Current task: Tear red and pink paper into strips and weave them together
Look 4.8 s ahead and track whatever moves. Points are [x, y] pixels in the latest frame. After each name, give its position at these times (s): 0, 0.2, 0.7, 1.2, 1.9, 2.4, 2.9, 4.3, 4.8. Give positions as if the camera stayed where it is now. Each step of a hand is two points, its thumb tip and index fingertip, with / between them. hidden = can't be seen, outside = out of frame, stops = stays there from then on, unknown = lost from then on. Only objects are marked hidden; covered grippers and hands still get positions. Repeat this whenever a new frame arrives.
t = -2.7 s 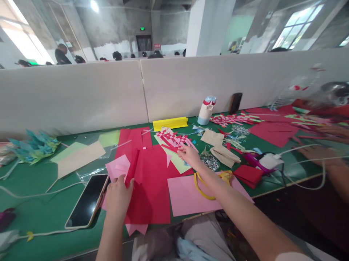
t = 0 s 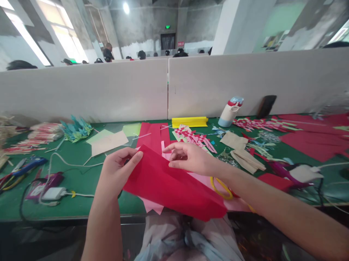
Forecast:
large red paper sheet: [170, 186] [173, 184] [170, 181] [172, 183] [178, 185] [167, 190] [161, 184] [176, 179] [171, 177]
left hand: [141, 153]/[141, 159] [137, 157]/[138, 157] [140, 167]/[147, 167] [140, 172]/[147, 166] [143, 174]/[140, 160] [129, 170]/[126, 169] [117, 174]/[112, 175] [125, 169]/[121, 170] [135, 164]/[132, 163]
right hand: [168, 165]/[163, 154] [167, 155]/[161, 150] [162, 158]/[151, 153] [155, 171]/[148, 157] [158, 177]/[154, 173] [184, 149]/[180, 144] [211, 157]/[210, 166] unknown

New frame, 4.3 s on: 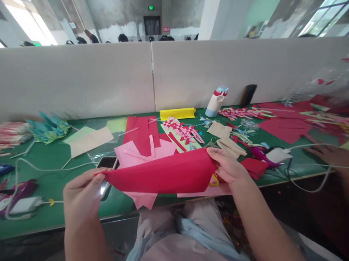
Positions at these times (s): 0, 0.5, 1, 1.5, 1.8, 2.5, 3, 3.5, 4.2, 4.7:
large red paper sheet: [164, 175] [157, 175] [158, 188] [161, 183] [161, 200] [164, 145] [163, 176] [163, 179] [160, 175] [160, 175]
left hand: [104, 172]/[99, 174] [115, 165]/[111, 164] [116, 173]/[113, 171] [129, 177]/[125, 175] [128, 175]/[126, 175] [114, 183]/[121, 176] [130, 227]/[131, 215] [151, 234]/[148, 216] [151, 223]/[146, 206] [150, 221]/[146, 204]

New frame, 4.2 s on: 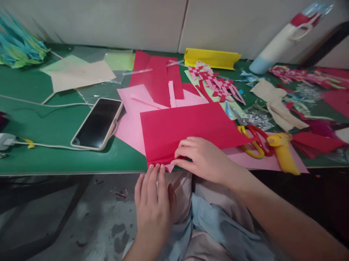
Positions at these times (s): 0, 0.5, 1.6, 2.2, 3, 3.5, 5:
large red paper sheet: [188, 130] [186, 130] [185, 131] [183, 132] [184, 132] [184, 133] [180, 137]
left hand: [168, 186]/[166, 167] [166, 184]/[165, 164] [173, 182]/[176, 162] [182, 183]/[182, 159] [188, 180]/[194, 157] [208, 176]/[209, 152] [228, 177]/[220, 160]
right hand: [173, 161]/[178, 161] [179, 154]/[187, 158] [188, 155]/[194, 158] [211, 151]/[211, 155] [207, 150]/[218, 153] [210, 150]/[218, 153] [222, 152]/[231, 156]

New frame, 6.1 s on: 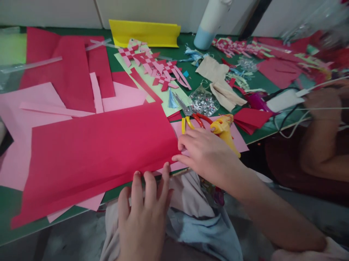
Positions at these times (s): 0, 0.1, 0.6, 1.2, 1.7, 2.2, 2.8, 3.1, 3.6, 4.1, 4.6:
large red paper sheet: [104, 155] [104, 156] [104, 155] [103, 154] [106, 152] [104, 152] [100, 155] [88, 162] [84, 161] hidden hidden
left hand: [161, 190]/[169, 166] [162, 189]/[170, 165] [164, 189]/[175, 164] [164, 190]/[167, 167] [102, 224]/[100, 194] [37, 258]/[37, 224] [17, 260]/[30, 229] [6, 247]/[29, 233] outside unknown
right hand: [176, 155]/[184, 151] [180, 155]/[185, 152] [190, 175]/[178, 159] [192, 173]/[182, 157] [190, 174]/[182, 158] [185, 171]/[182, 163] [188, 170]/[179, 167] [140, 173]/[135, 167] [49, 215]/[53, 210] unknown

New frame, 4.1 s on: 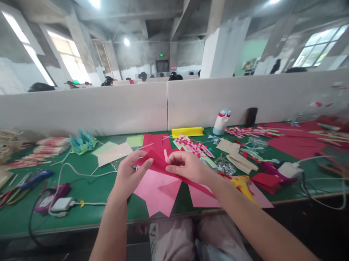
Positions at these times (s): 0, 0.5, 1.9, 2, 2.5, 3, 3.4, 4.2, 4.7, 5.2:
large red paper sheet: [172, 168] [193, 187] [204, 200] [204, 201] [201, 207] [201, 214] [203, 216] [203, 206] [202, 207] [196, 212]
left hand: [151, 159]/[151, 159] [179, 163]/[176, 167] [177, 169]/[176, 173] [176, 169]/[175, 174] [178, 170]/[175, 175] [178, 169]/[174, 174] [180, 172]/[175, 174] [178, 172]/[171, 173] [175, 171]/[171, 172] [170, 165]/[165, 162]
right hand: [165, 170]/[168, 170] [181, 158]/[179, 155] [183, 167]/[184, 164] [184, 168]/[184, 165] [184, 172]/[183, 167] [185, 176]/[184, 170] [185, 175]/[184, 170] [187, 178]/[185, 174] [187, 180]/[186, 176] [188, 181]/[185, 176]

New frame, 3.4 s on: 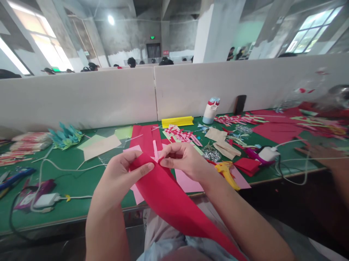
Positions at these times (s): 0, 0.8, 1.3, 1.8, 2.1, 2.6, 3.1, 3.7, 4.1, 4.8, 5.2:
large red paper sheet: [174, 203] [176, 194] [175, 195] [170, 199] [162, 182] [165, 185] [163, 186] [165, 192] [162, 189] [159, 185] [157, 179]
left hand: [155, 163]/[152, 165] [152, 162]/[148, 164] [150, 162]/[147, 163] [145, 155]/[142, 153] [132, 153]/[134, 158] [146, 161]/[144, 160] [144, 162]/[139, 168] [142, 163]/[137, 167] [140, 161]/[135, 165] [141, 161]/[135, 161] [140, 161]/[132, 161]
right hand: [160, 165]/[161, 160] [162, 167]/[162, 163] [162, 170]/[163, 166] [163, 171]/[163, 166] [160, 161]/[161, 159] [145, 159]/[150, 159] [144, 162]/[149, 160] [142, 166]/[148, 165] [143, 166]/[149, 164] stops

